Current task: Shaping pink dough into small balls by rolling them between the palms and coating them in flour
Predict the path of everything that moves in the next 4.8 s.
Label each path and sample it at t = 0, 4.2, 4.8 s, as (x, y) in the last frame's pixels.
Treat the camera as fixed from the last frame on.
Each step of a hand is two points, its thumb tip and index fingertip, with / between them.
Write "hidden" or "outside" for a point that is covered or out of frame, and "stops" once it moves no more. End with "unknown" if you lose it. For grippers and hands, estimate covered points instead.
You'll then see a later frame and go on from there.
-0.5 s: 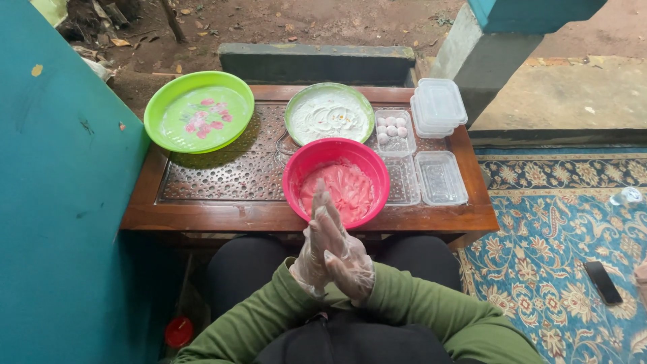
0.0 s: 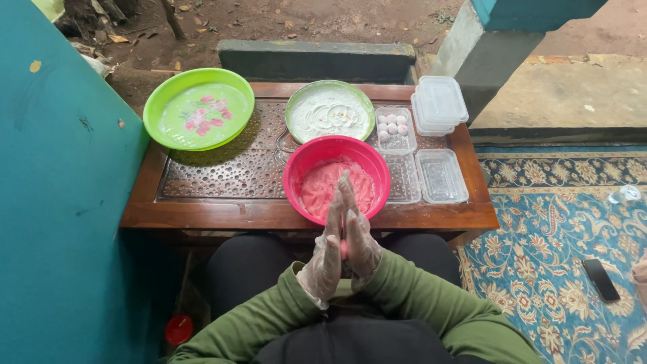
left hand: (344, 233)/(354, 202) (333, 219)/(356, 204) (356, 237)/(335, 214)
right hand: (346, 214)/(337, 188) (322, 262)/(322, 211) (343, 231)/(333, 186)

